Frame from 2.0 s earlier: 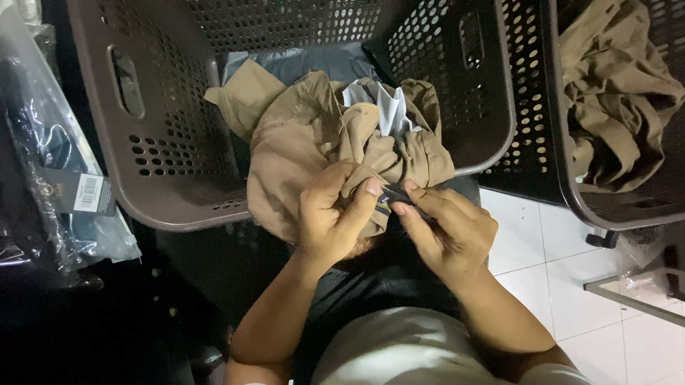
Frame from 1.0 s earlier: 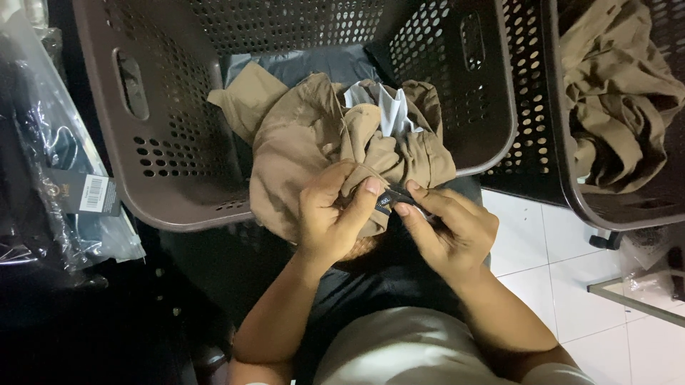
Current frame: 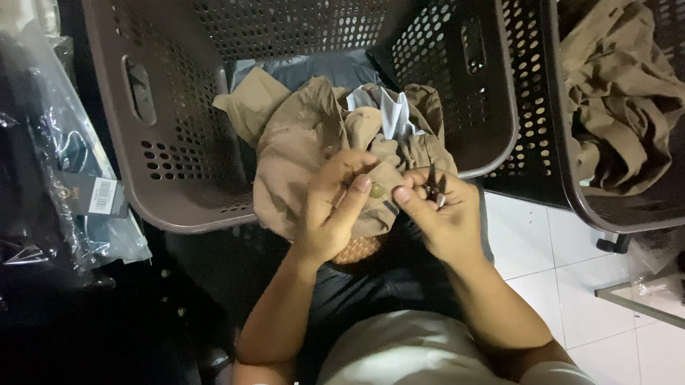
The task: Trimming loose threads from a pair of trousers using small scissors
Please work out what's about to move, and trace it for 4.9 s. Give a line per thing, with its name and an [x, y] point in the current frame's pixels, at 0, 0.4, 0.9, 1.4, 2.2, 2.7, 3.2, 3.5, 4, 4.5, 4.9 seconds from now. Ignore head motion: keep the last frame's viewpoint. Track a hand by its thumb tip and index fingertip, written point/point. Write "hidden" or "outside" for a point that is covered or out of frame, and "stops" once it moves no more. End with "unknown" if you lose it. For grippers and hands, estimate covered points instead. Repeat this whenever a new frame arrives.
small black thread scissors: [435, 187] [440, 174] [408, 188] [426, 207] [407, 211] [413, 208] [409, 210] [408, 208] [416, 206] [407, 211] [404, 210]
left hand: [366, 180]/[378, 172] [382, 199]/[388, 160] [387, 192]/[387, 185] [385, 193]/[376, 184] [387, 192]/[374, 183] [386, 192]/[374, 186] [388, 191]/[375, 184] [388, 191]/[375, 182] [388, 193]/[374, 184] [379, 189]/[382, 184] [379, 193]/[373, 195]
right hand: [397, 191]/[406, 192] [418, 171]/[417, 177] [391, 183]/[385, 198] [407, 215]/[406, 187] [398, 211]/[397, 195] [402, 211]/[403, 195] [400, 210]/[398, 195] [400, 207]/[398, 195] [403, 207]/[405, 192] [398, 211]/[395, 194] [396, 214]/[392, 196]

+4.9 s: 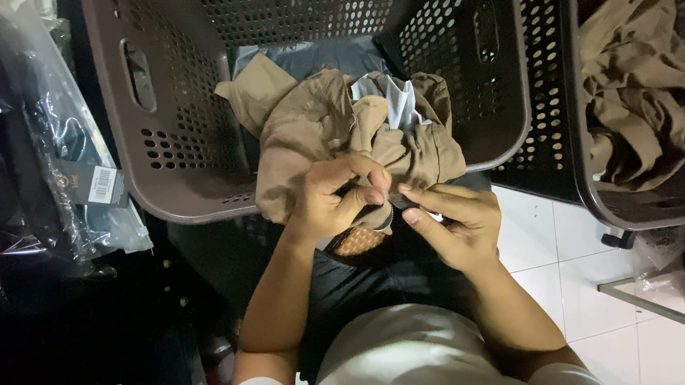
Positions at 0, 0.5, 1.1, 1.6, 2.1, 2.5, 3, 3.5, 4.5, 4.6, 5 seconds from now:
khaki trousers: [348, 142] [350, 142] [352, 144] [351, 143] [355, 143] [357, 144] [359, 142] [362, 143] [358, 142] stops
small black thread scissors: [415, 206] [411, 205] [415, 207] [428, 208] [485, 184] [488, 181] [489, 183] [425, 282] [479, 193] [474, 197] [443, 200]
left hand: [390, 189]/[384, 191] [392, 191]/[383, 191] [394, 194]/[387, 196] [392, 196]/[385, 195] [393, 182]/[392, 145] [406, 193]/[406, 179] [406, 190]/[409, 175] [385, 151]/[371, 190] [414, 197]/[409, 176] [413, 191]/[407, 175] [408, 190]/[400, 179]
right hand: [406, 210]/[403, 192] [401, 208]/[396, 193] [402, 209]/[400, 194] [415, 208]/[412, 192] [432, 187]/[476, 194] [434, 175]/[473, 189] [420, 189]/[472, 197] [401, 224]/[409, 245] [425, 195]/[461, 202] [460, 194]/[468, 198] [425, 201]/[437, 181]

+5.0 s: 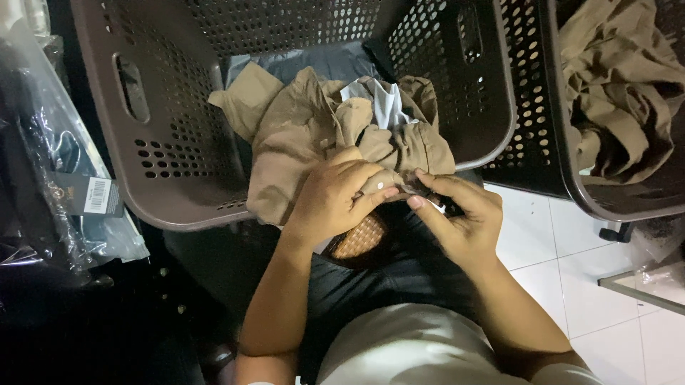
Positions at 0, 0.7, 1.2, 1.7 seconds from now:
small black thread scissors: [427, 196] [413, 192] stops
right hand: [410, 198]/[420, 177] [399, 193]/[405, 182] stops

